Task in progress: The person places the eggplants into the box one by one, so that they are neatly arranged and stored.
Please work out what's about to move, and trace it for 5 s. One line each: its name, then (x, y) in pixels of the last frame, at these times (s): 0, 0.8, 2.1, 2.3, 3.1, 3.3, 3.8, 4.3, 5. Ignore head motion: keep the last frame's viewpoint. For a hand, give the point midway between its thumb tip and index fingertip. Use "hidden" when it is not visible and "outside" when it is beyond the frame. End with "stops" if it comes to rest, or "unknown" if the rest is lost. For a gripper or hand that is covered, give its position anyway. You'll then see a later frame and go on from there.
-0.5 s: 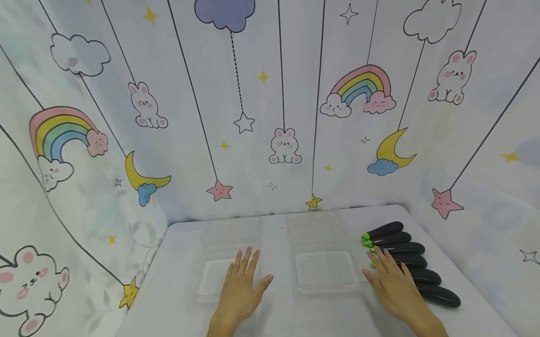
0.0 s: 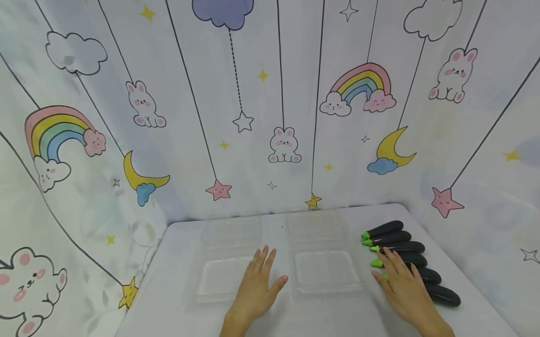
dark purple eggplant with green stem: (431, 292) (431, 292) (419, 289) (419, 289) (418, 291) (419, 289) (418, 281) (413, 275) (403, 267)
left hand: (281, 264) (294, 264) (292, 273) stops
right hand: (378, 263) (392, 269) (418, 293) (419, 293) (419, 297) (419, 294) (416, 284) (411, 275) (399, 266)

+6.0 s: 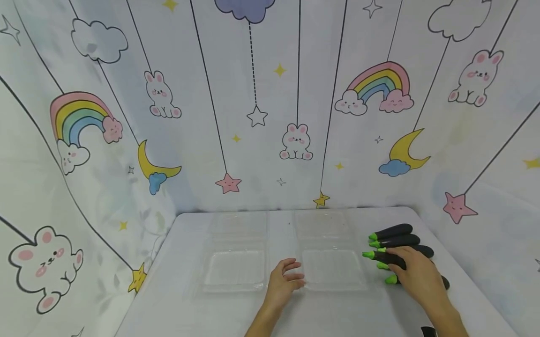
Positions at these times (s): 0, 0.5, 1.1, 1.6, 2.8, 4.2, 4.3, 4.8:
dark purple eggplant with green stem: (396, 260) (386, 256) (374, 254) (365, 252) (343, 248) (334, 248) stops
right hand: (391, 261) (382, 257) (371, 254) (363, 253) (341, 249) (332, 250) stops

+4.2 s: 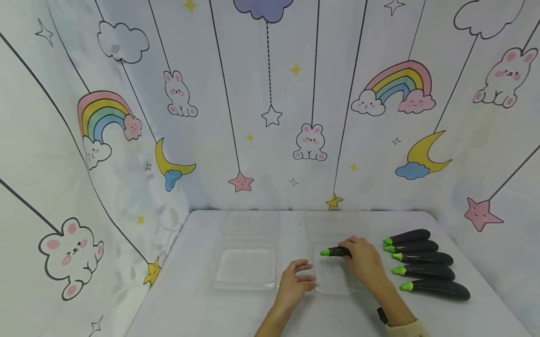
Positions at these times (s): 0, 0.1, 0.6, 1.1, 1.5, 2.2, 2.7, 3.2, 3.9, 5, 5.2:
right hand: (345, 253) (345, 253) (345, 253) (345, 254) (347, 254) (348, 252) (352, 252) (362, 255) (375, 261) (398, 271) (400, 272)

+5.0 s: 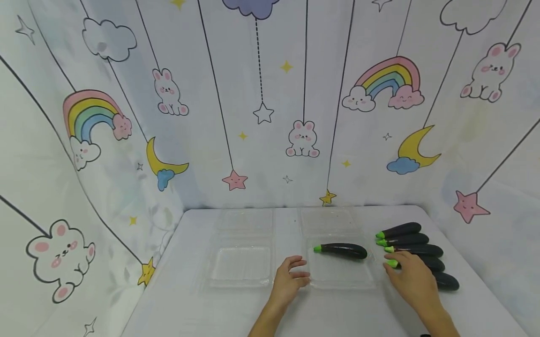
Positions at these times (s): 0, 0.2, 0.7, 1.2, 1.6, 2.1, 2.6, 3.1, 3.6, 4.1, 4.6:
dark purple eggplant with green stem: (440, 281) (440, 281) (440, 281) (440, 281) (440, 281) (424, 277) (425, 277) (424, 276) (425, 273) (425, 270) (420, 267)
right hand: (389, 264) (392, 265) (398, 269) (404, 277) (415, 280) (421, 281) (424, 281) (420, 280) (418, 276) (418, 270) (414, 265)

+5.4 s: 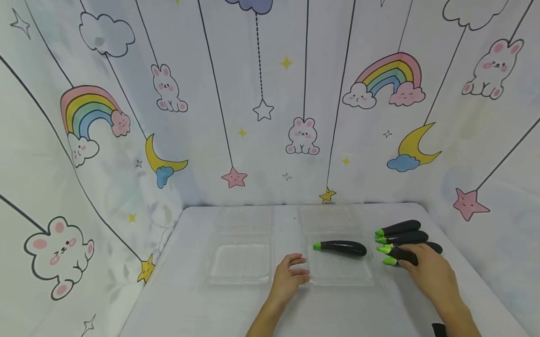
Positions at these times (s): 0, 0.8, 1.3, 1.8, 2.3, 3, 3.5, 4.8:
dark purple eggplant with green stem: (410, 257) (402, 256) (395, 253) (389, 252) (382, 251) (375, 250) (371, 250) (355, 248)
right hand: (405, 258) (397, 257) (391, 256) (384, 253) (378, 253) (371, 252) (367, 252) (352, 250)

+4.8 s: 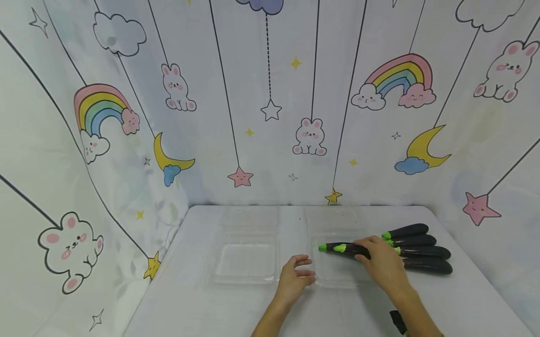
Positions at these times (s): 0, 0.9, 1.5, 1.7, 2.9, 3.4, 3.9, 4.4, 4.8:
dark purple eggplant with green stem: (362, 250) (355, 249) (352, 250) (352, 250) (348, 256) stops
right hand: (359, 252) (352, 251) (347, 252) (347, 252) (343, 259) stops

